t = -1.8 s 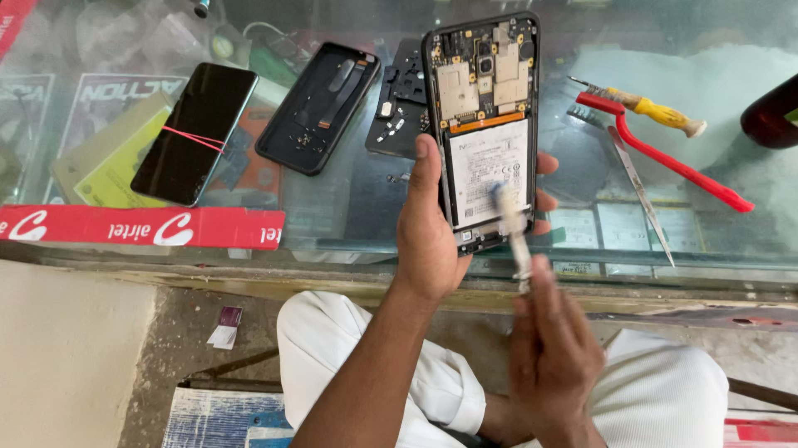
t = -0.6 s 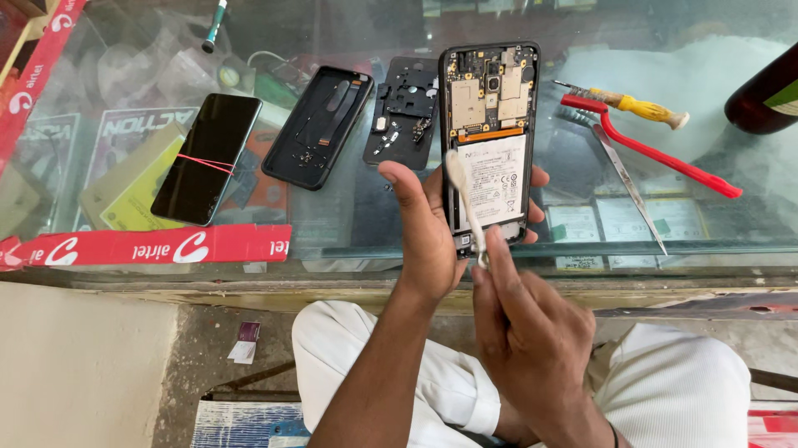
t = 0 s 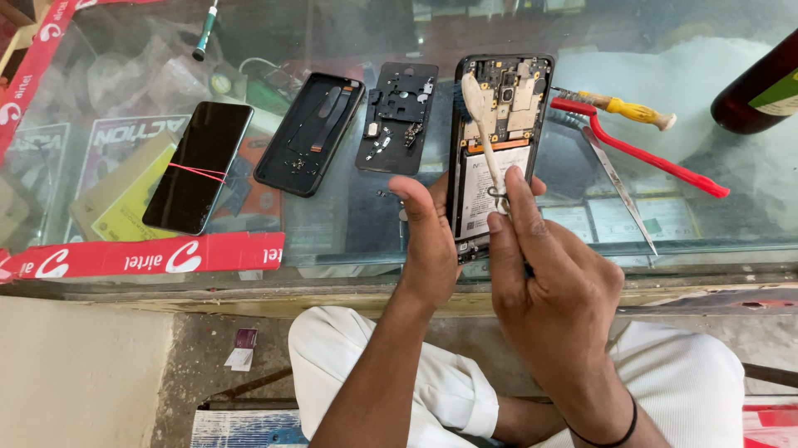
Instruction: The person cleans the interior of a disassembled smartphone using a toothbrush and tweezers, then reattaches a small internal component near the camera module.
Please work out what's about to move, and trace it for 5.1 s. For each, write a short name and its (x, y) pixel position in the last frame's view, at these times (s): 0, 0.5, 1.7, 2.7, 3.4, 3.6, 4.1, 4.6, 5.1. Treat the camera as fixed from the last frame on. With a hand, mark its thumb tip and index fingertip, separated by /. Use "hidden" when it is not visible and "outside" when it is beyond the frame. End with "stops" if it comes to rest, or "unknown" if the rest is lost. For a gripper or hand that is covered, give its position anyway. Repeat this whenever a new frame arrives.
opened smartphone with exposed battery: (496, 152) (477, 149) (461, 185) (461, 191) (458, 190) (468, 190) (467, 196) (454, 193) (457, 194)
white toothbrush with blue bristles: (497, 187) (537, 313) (483, 298) (461, 263) (477, 299) (474, 287) (518, 201) (501, 228) (527, 333)
left hand: (390, 181)/(515, 173) (409, 164)/(503, 155) (373, 156)/(496, 166) (377, 145)/(506, 165) (379, 148)/(489, 152) (392, 147)/(500, 155) (389, 141)/(498, 153) (379, 148)/(495, 156) (376, 152)/(478, 149)
right hand: (499, 227)/(516, 179) (545, 336)/(551, 296) (496, 313)/(497, 275) (482, 294)/(480, 248) (479, 323)/(486, 273) (482, 320)/(487, 276) (500, 256)/(510, 206) (498, 274)/(504, 223) (535, 346)/(548, 302)

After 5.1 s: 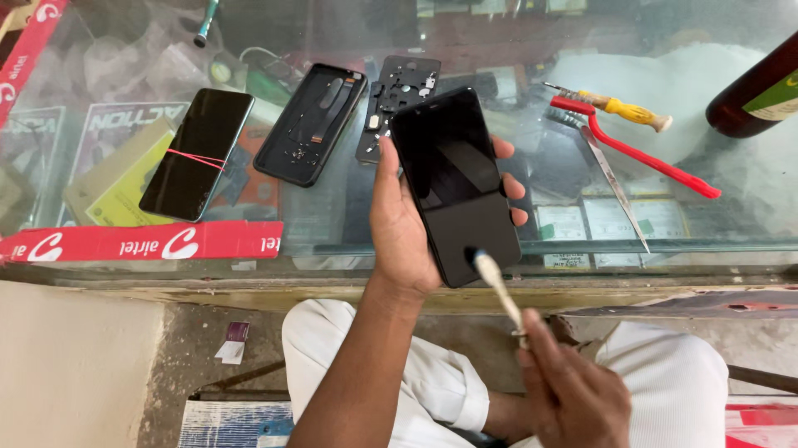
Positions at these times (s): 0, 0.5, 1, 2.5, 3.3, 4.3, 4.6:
opened smartphone with exposed battery: (456, 187) (467, 186) (472, 180) (482, 178) (481, 188) (477, 183) (471, 183)
white toothbrush with blue bristles: (520, 327) (513, 293) (564, 281) (475, 257) (493, 175) (541, 308) (486, 325)
left hand: (378, 143)/(479, 143) (411, 151)/(481, 149) (395, 143)/(512, 154) (420, 136)/(515, 140) (428, 149)/(515, 155) (412, 140)/(515, 151) (400, 140)/(508, 138)
right hand: (528, 340)/(542, 297) (488, 292)/(514, 261) (538, 293)/(534, 265) (478, 307)/(484, 244) (499, 218)/(508, 158) (541, 339)/(552, 288) (495, 356)/(502, 305)

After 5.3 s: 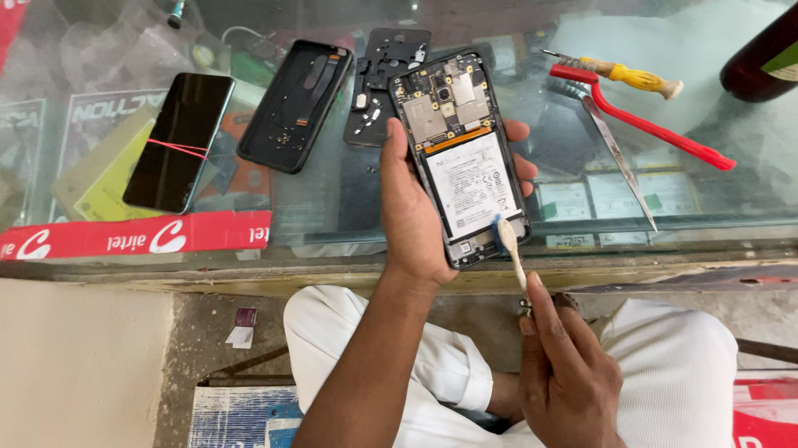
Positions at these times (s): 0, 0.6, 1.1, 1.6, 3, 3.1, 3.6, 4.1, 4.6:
opened smartphone with exposed battery: (460, 159) (462, 160) (461, 160) (460, 165) (473, 169) (472, 172) (473, 172) (499, 206) (514, 191)
white toothbrush with blue bristles: (525, 296) (509, 313) (475, 319) (467, 293) (490, 172) (504, 181) (552, 299) (604, 301) (615, 272)
left hand: (386, 126)/(493, 123) (385, 119)/(496, 119) (384, 128)/(488, 124) (387, 132)/(486, 123) (412, 130)/(515, 126) (413, 133)/(511, 125) (401, 124)/(514, 123) (439, 151)/(507, 148) (499, 281)/(481, 230)
right hand: (514, 332)/(520, 288) (502, 346)/(510, 298) (479, 345)/(481, 297) (472, 330)/(474, 273) (495, 200)/(502, 134) (508, 196)/(519, 131) (566, 327)/(580, 280) (556, 302)/(555, 270) (570, 269)/(566, 252)

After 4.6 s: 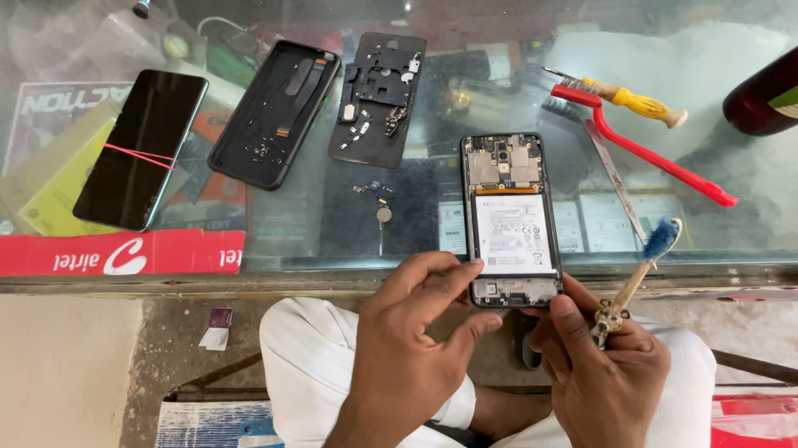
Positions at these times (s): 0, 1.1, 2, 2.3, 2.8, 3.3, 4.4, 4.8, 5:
opened smartphone with exposed battery: (510, 219) (495, 178) stops
white toothbrush with blue bristles: (614, 311) (599, 197) (601, 183) stops
small circuit board with round motor: (377, 194) (377, 194) (377, 194) (377, 194) (377, 194) (377, 194) (523, 262) (506, 306) (511, 311)
left hand: (494, 321)/(476, 265) (539, 409)/(541, 391) (578, 343)/(581, 319) (565, 327)/(563, 305) (434, 323)/(414, 301) (422, 277)/(383, 227) (511, 276)/(510, 242) (514, 280)/(509, 279) (521, 291)/(518, 287)
right hand: (566, 302)/(561, 283) (603, 224)/(617, 211) (524, 260)/(549, 235) (521, 252)/(547, 225) (514, 259)/(536, 234) (515, 263)/(533, 241) (531, 282)/(551, 238) (522, 307)/(533, 286) (521, 316)/(533, 299)

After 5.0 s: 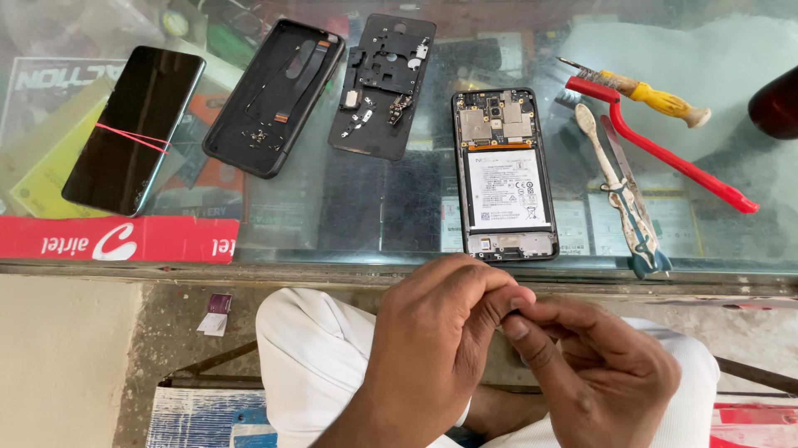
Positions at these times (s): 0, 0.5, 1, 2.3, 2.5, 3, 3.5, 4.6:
small circuit board with round motor: (513, 316) (526, 329) (530, 322) (530, 346) (536, 350) (542, 360) (545, 350) (534, 315)
left hand: (525, 296)/(522, 292) (529, 316)/(518, 311) (501, 325)/(503, 309) (493, 346)/(463, 312) (496, 350)/(464, 312) (495, 362)/(473, 322) (493, 350)/(485, 317) (486, 311)/(453, 270)
right hand: (523, 320)/(536, 303) (520, 343)/(536, 322) (539, 334)/(565, 298) (535, 357)/(563, 328) (542, 361)/(568, 329) (554, 364)/(577, 328) (563, 352)/(602, 303) (549, 318)/(618, 277)

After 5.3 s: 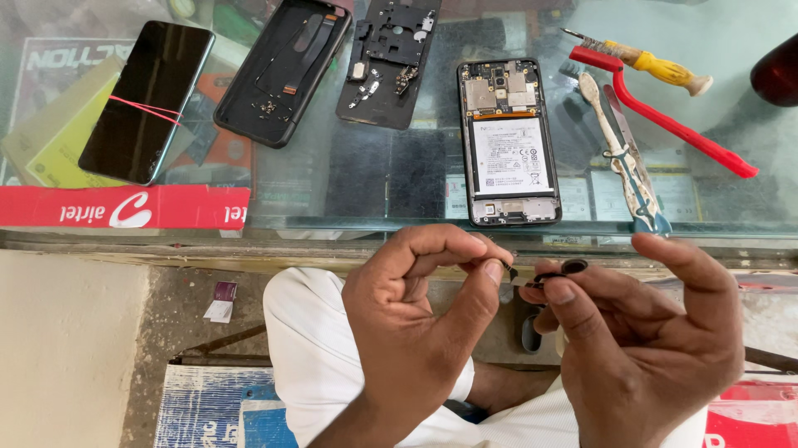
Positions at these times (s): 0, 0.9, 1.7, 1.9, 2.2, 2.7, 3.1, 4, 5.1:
small circuit board with round motor: (544, 276) (567, 325) (586, 330) (584, 328) (588, 330) (599, 333) (603, 340) (603, 358) (573, 338)
left hand: (490, 268)/(479, 246) (508, 294)/(487, 334) (547, 323)/(526, 297) (565, 340)/(547, 302) (565, 336)/(546, 300) (557, 327)/(554, 319) (567, 349)/(560, 360) (554, 369)/(581, 345) (578, 350)/(552, 339)
right hand: (568, 282)/(637, 248) (653, 381)/(650, 320) (589, 359)/(631, 361) (589, 375)/(624, 361) (590, 374)/(628, 363) (599, 370)/(651, 352) (648, 371)/(656, 331) (588, 368)/(649, 371) (571, 329)/(640, 325)

